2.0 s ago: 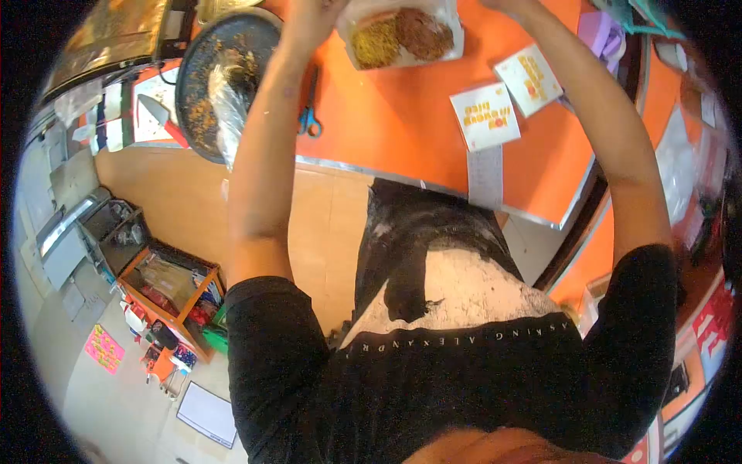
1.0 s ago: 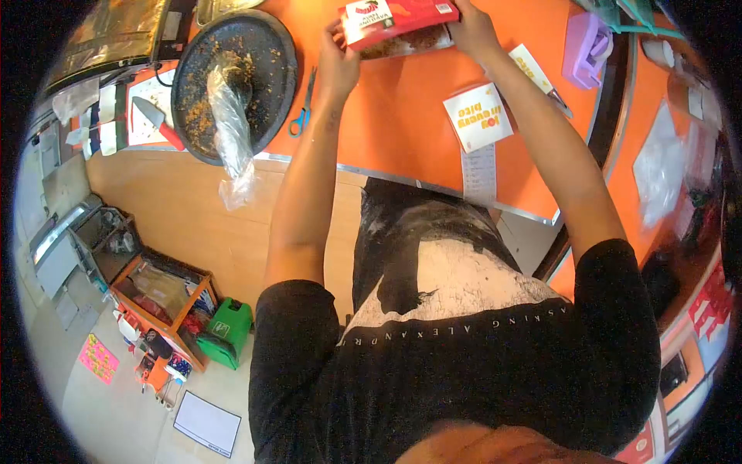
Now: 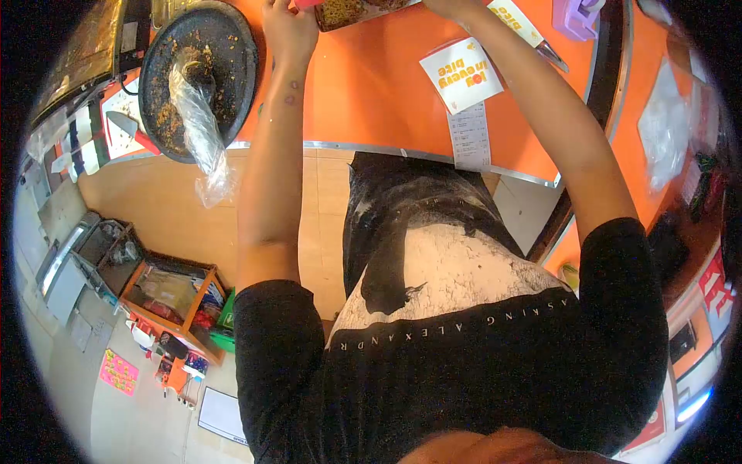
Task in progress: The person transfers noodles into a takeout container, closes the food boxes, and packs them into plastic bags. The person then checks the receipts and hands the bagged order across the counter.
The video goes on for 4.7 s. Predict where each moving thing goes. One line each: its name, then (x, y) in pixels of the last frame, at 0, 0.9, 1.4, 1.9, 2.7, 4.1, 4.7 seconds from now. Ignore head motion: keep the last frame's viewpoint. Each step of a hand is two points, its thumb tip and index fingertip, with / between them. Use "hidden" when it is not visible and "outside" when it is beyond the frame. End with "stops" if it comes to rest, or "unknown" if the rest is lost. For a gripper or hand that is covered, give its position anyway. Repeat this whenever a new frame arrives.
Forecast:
red takeout box: (357, 9) (371, 6) outside stops
small white box with yellow lettering: (460, 74) (460, 74) (460, 74) (406, 26) outside stops
clear plastic carrier bag: hidden hidden hidden hidden (682, 138) (559, 132) (245, 217)
left hand: outside (348, 11)/outside (403, 42)/(369, 2) (414, 64)/(409, 1) (652, 181)/(666, 170) (518, 203)/(515, 198) (228, 230)/(237, 233)
right hand: outside (408, 2)/outside (504, 22)/outside (517, 29)/outside (679, 151)/(678, 150) (580, 154)/(569, 136) (421, 135)/(432, 144)

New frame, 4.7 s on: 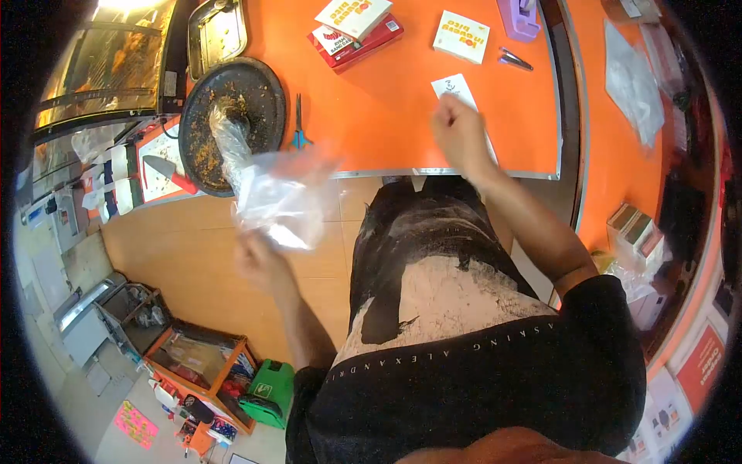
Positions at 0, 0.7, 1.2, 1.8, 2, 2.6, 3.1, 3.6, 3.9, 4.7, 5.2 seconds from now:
clear plastic carrier bag: (284, 197) (376, 131) (403, 119) (390, 76) (376, 76) (389, 87) (374, 104) stops
left hand: (265, 226)/(274, 229) (360, 171)/(361, 174) (404, 176)/(408, 173) (368, 112)/(349, 115) (367, 136)/(359, 114) (362, 143)/(346, 109) (349, 120)/(332, 109) (245, 48)/(262, 35) unknown
right hand: (424, 127)/(434, 132) (382, 159)/(376, 142) (426, 83)/(438, 88) (428, 36)/(429, 30) (388, 28)/(382, 33) outside (393, 2)/(388, 0) unknown

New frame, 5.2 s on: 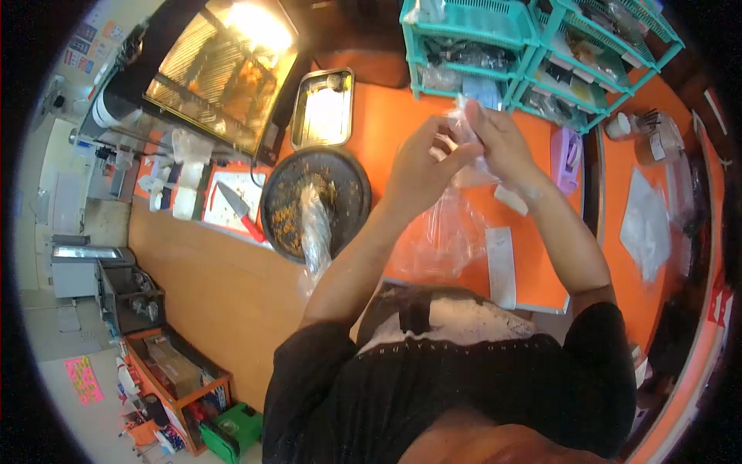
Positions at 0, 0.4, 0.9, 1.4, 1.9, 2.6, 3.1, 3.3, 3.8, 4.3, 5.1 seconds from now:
small white box with yellow lettering: (443, 150) (443, 150) (443, 150) (443, 150) (443, 150) (443, 150) (443, 150) (443, 150) (443, 150) (443, 150) (507, 139)
clear plastic carrier bag: (441, 238) (441, 238) (441, 238) (445, 241) (451, 227) (451, 227) (451, 227) (451, 227) (463, 242) (435, 236) (424, 246)
thin clear plastic glove: (470, 145) (453, 181) (498, 215) (438, 254) hidden hidden hidden hidden hidden hidden hidden
left hand: (456, 135)/(450, 130) (403, 171)/(407, 171) (415, 209)/(400, 198) (393, 228)/(390, 225) (391, 106)/(389, 100) outside outside (460, 22)/(451, 14) (428, 220)/(430, 215) (379, 215)/(374, 202) (503, 163)/(509, 122)
right hand: (473, 99)/(457, 121) (492, 151)/(480, 145) (507, 214)/(511, 192) (446, 251)/(447, 245) outside outside outside (526, 14)/(526, 10) (428, 244)/(431, 243) (556, 252)/(555, 248) (562, 183)/(564, 181)

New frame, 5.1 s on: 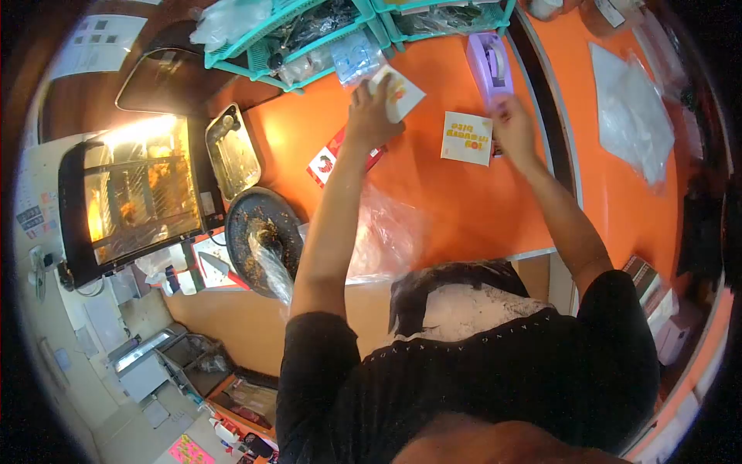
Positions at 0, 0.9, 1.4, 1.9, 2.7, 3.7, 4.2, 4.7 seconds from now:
small white box with yellow lettering: (395, 93) (415, 98) stops
long paper receipt: hidden hidden hidden hidden hidden (475, 320) (484, 233) (483, 224)
small metal stapler: (504, 143) (504, 143) (504, 143) (504, 143) (504, 143) (504, 143) (503, 148) (504, 194)
left hand: (400, 126)/(381, 77) (353, 181)/(343, 161) (348, 180)/(337, 161) (348, 181)/(348, 167) (412, 316)/(414, 306) (449, 319)/(459, 302) (473, 225)/(476, 204) (469, 216)/(468, 204)
right hand: (487, 111)/(491, 106) (512, 117)/(512, 123) (351, 172)/(356, 177) (363, 175)/(369, 178) (450, 313)/(450, 312) (479, 336)/(480, 321) (520, 161)/(524, 145) (504, 203)/(512, 188)

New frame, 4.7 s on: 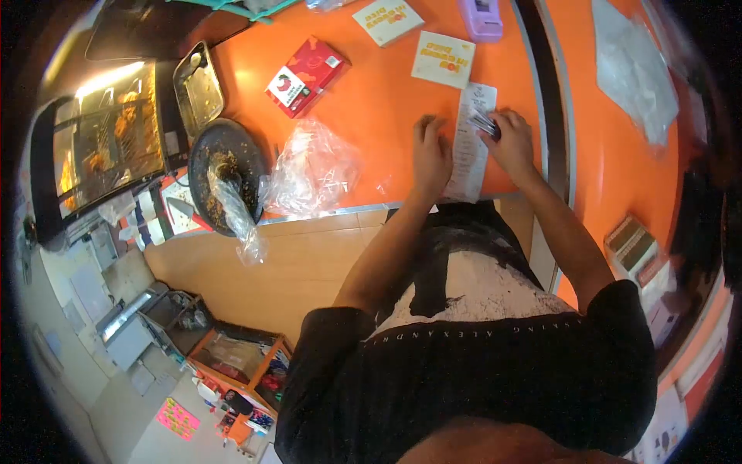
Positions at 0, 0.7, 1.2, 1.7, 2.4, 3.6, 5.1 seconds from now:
red takeout box: (307, 78) (307, 78) (307, 78) (307, 78) (307, 78) (310, 73) (306, 180)
clear plastic carrier bag: (311, 168) (309, 173) (327, 205) (363, 195) (340, 166) (335, 177) (319, 212)
small metal stapler: (485, 123) hidden hidden hidden (433, 154) stops
left hand: (442, 140)/(442, 125) (258, 199)/(249, 193) (257, 211)/(252, 202) (314, 224)/(313, 211) (306, 202)/(287, 188) (310, 94)/(298, 79) (258, 204)/(275, 206)
right hand: (484, 130)/(494, 114) (347, 189)/(338, 178) (368, 214)/(365, 206) (406, 191)/(414, 188) (329, 162)/(325, 157) (340, 91)/(346, 86) (333, 200)/(299, 170)

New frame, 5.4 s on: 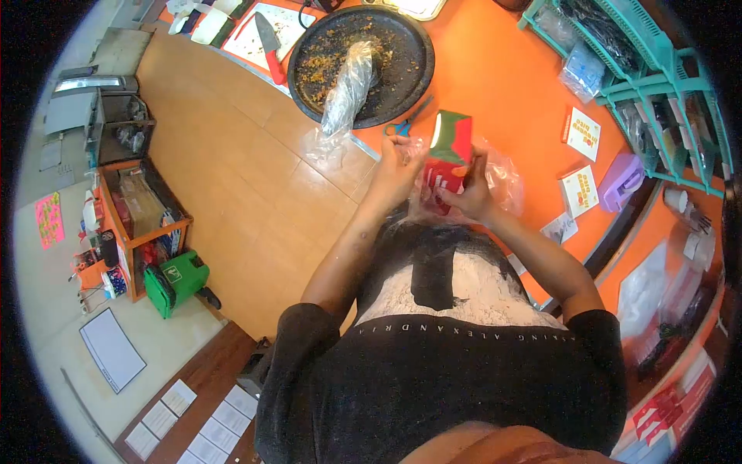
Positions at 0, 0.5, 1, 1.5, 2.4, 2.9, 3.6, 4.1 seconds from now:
red takeout box: (448, 160) (471, 168) (483, 160) (481, 159) (500, 182) (506, 188) stops
small white box with yellow lettering: (579, 190) (579, 190) (579, 190) (579, 190) (579, 190) (580, 190) (568, 190) (474, 180)
clear plastic carrier bag: (475, 186) (462, 176) (483, 171) (484, 169) (491, 193) (485, 191) (493, 196) (483, 199)
left hand: (411, 142)/(400, 140) (407, 125)/(402, 125) (449, 194)/(450, 186) (460, 211)/(454, 194) (441, 174)/(446, 148) (448, 246)/(438, 219) (441, 175)/(433, 146) (434, 153)/(430, 143)
right hand: (438, 190)/(466, 152) (470, 195)/(469, 157) (489, 188)/(488, 146) (482, 176)/(477, 148) (553, 219)/(558, 211) (582, 197)/(589, 169) (579, 198)/(589, 163) (483, 152)/(464, 172)

